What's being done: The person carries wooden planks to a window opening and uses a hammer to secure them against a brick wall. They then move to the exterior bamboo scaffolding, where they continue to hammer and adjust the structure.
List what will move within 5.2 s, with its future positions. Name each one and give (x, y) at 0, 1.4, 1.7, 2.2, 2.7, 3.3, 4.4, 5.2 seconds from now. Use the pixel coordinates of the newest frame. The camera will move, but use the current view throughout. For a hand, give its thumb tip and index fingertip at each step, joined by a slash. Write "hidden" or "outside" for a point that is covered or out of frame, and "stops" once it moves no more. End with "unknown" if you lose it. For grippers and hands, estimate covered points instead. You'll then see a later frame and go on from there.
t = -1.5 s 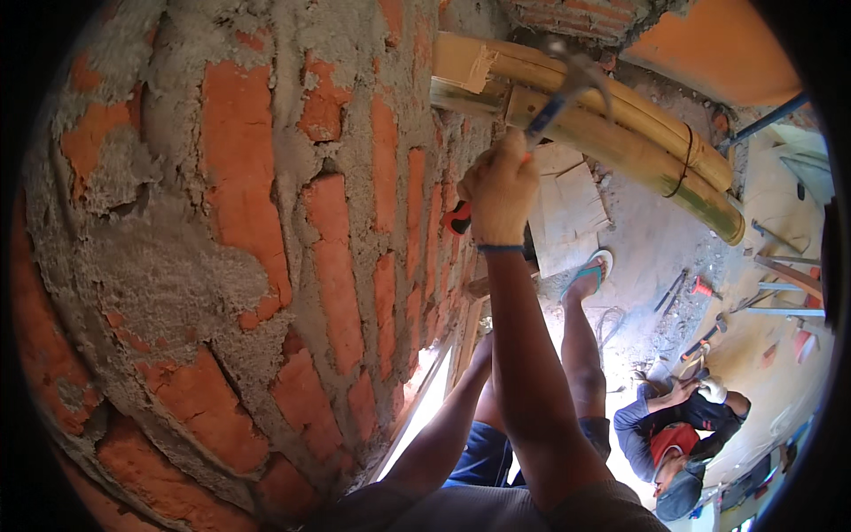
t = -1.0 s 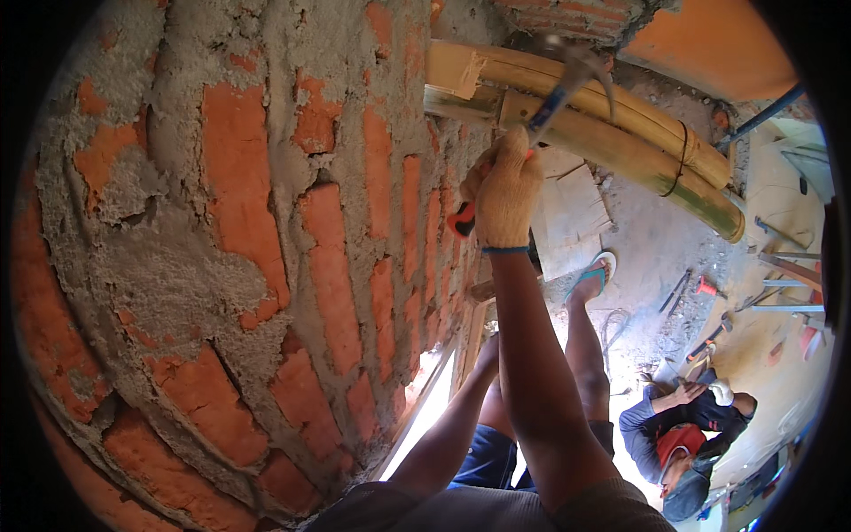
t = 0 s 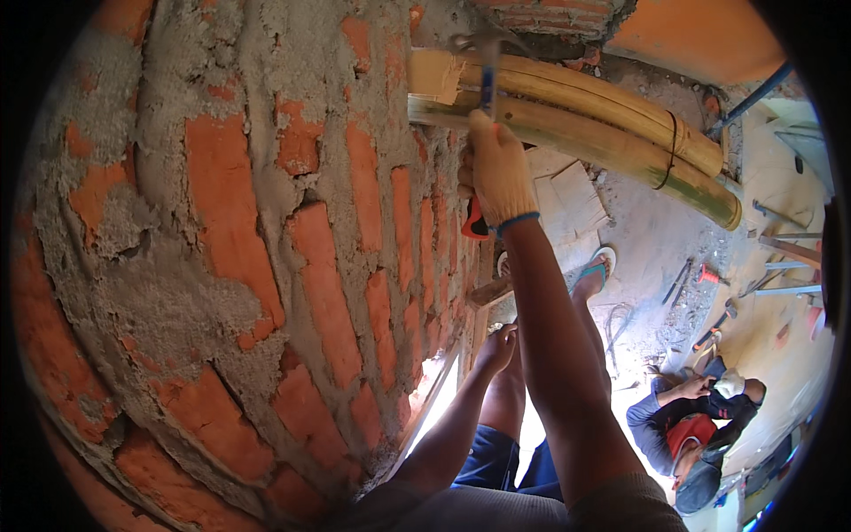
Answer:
claw hammer with orange and black handle: (485, 122) (474, 148) (456, 139) (731, 276) (739, 225) (751, 261) (643, 369) (766, 421)
left hand: (514, 335)/(512, 324) (512, 340)/(514, 335) (513, 335)/(516, 332) (643, 109)/(634, 85) (639, 104)/(612, 116) (638, 97)/(627, 67) (608, 363)/(615, 343) (760, 215)/(748, 204)
right hand: (481, 120)/(475, 147) (454, 150)/(450, 176) (451, 140)/(446, 166) (717, 263)/(711, 273) (742, 211)/(725, 215) (739, 259)/(732, 257) (643, 377)/(634, 381) (768, 421)/(762, 418)

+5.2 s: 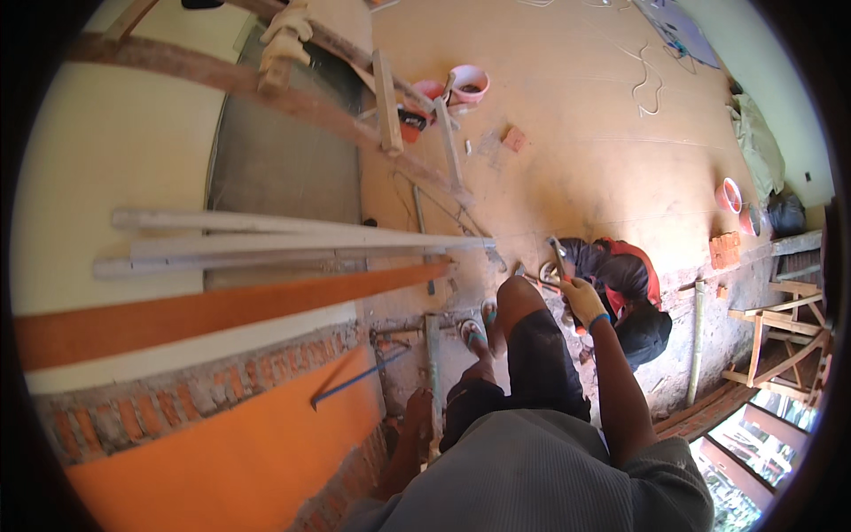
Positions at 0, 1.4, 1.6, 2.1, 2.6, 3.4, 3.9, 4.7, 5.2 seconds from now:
claw hammer with orange and black handle: (565, 279) (485, 82) (472, 89) (479, 93) (475, 94) (467, 93) (470, 94) (479, 90) (477, 89)
left hand: (429, 391)/(429, 392) (471, 78)/(478, 80) (464, 87)/(468, 88) (474, 98)/(479, 93) (470, 99)/(474, 94) (464, 98)/(467, 91) (465, 98)/(469, 92) (471, 96)/(477, 90) (470, 95)/(476, 90)
right hand: (563, 284)/(563, 294) (496, 68)/(497, 71) (454, 72)/(456, 75) (429, 121)/(428, 122) (429, 119)/(430, 122) (432, 124)/(433, 126) (438, 122)/(440, 121) (438, 105)/(437, 109) (431, 117)/(434, 117)

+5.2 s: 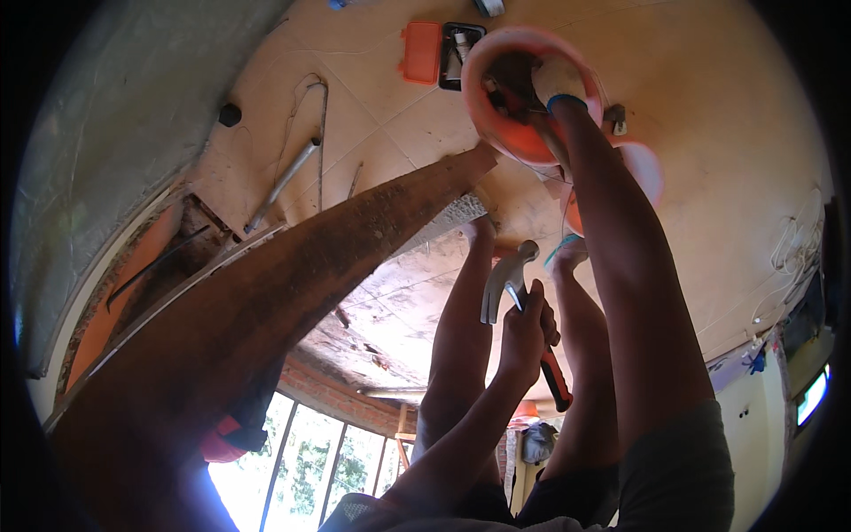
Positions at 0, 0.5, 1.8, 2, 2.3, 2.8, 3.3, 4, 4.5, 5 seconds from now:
claw hammer with orange and black handle: (535, 326) (531, 319) (524, 318) (524, 315) (522, 319) (541, 332) (556, 287) (545, 278) (533, 341) (524, 312)
small bunch of nails: hidden hidden hidden (532, 89) (565, 101) (609, 159) (573, 263) hidden hidden hidden
left hand: (537, 280)/(537, 318) (532, 274)/(535, 311) (523, 274)/(528, 312) (518, 273)/(529, 309) (513, 275)/(529, 311) (517, 278)/(551, 301) (531, 233)/(564, 255) (507, 216)/(528, 246) (531, 289)/(534, 328) (532, 272)/(526, 302)
right hand: (535, 61)/(540, 62) (542, 85)/(541, 83) (529, 71)/(531, 71) (537, 80)/(536, 87) (579, 107)/(567, 103) (629, 168)/(614, 156) (592, 277)/(588, 262) (635, 242)/(628, 220) (679, 117)/(677, 97) (526, 72)/(528, 64)

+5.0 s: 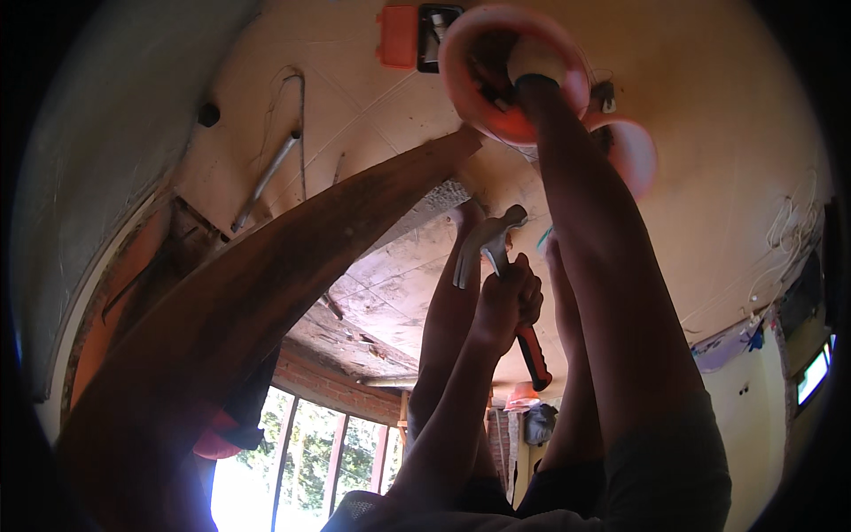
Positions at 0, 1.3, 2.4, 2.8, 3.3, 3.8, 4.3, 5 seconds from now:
claw hammer with orange and black handle: (515, 299) (518, 299) (515, 290) (520, 290) (523, 293) (532, 297) (537, 292) (541, 279)
small bunch of nails: hidden hidden (537, 77) (568, 79) (584, 89) (556, 282) (553, 268) (555, 269)
left hand: (521, 257)/(517, 289) (530, 255)/(521, 292) (510, 238)/(518, 276) (514, 239)/(521, 276) (516, 238)/(526, 275) (515, 239)/(551, 247) (535, 242)/(559, 245) (522, 228)/(557, 241)
right hand: (508, 52)/(510, 43) (511, 47)/(515, 44) (559, 80)/(549, 72) (589, 86)/(580, 77) (601, 98)/(593, 87) (577, 285)/(570, 271) (580, 280)/(572, 266) (582, 287)/(579, 273)

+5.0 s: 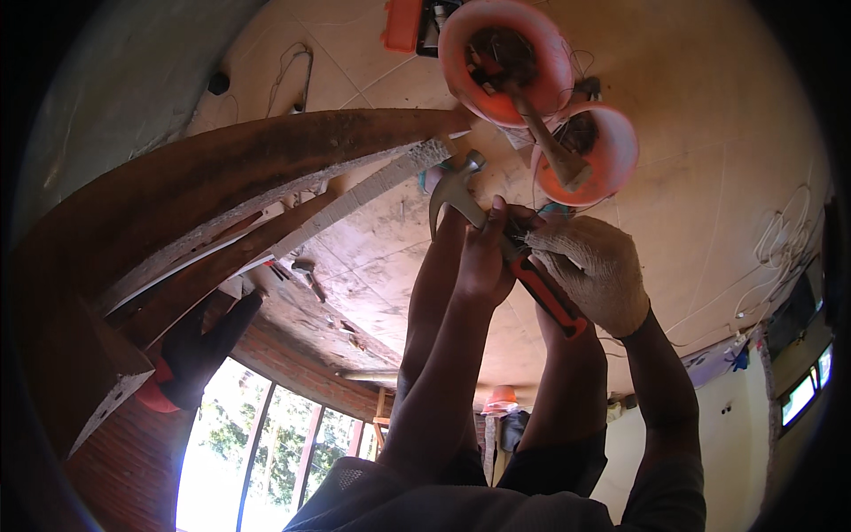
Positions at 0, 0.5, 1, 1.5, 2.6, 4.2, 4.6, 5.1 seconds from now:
claw hammer with orange and black handle: (509, 250) (508, 240) (510, 249) (535, 447) (440, 497) (675, 402) (713, 390) (716, 383)
left hand: (493, 199)/(526, 214) (487, 187)/(509, 212) (503, 202)/(502, 235) (571, 437)/(566, 439) (463, 492)/(443, 497) (672, 395)/(678, 402) (711, 385)/(715, 390) (707, 378)/(712, 387)
right hand: (547, 252)/(542, 235) (582, 133)/(582, 104) (528, 311)/(546, 267) (625, 495)/(636, 429) (534, 474)/(539, 462) (574, 461)/(572, 450) (606, 475)/(607, 465) (641, 464)/(638, 453)

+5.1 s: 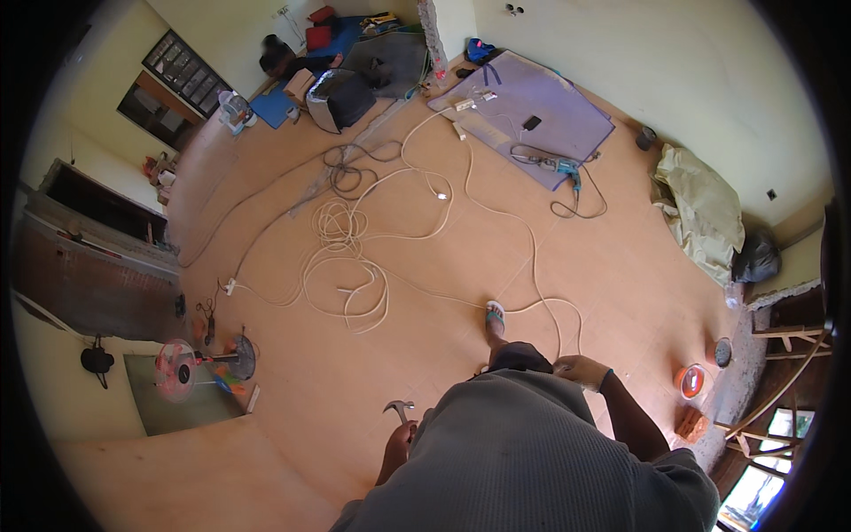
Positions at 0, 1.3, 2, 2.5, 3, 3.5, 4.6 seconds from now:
claw hammer with orange and black handle: (404, 427) (368, 260) (373, 196) (394, 185) (434, 111) (474, 56) (472, 58)
black smartphone: hidden hidden hidden hidden (554, 93) (496, 50) (528, 39)
left hand: (417, 418)/(409, 426) (379, 254)/(373, 256) (386, 192)/(377, 192) (404, 184)/(400, 183) (445, 111)/(439, 110) (485, 56)/(477, 56) (487, 56)/(478, 56)
right hand: (554, 376)/(553, 372) (520, 251)/(518, 234) (510, 199)/(519, 187) (535, 214)/(542, 207) (562, 87)/(561, 96) (506, 46)/(503, 54) (539, 37)/(524, 38)

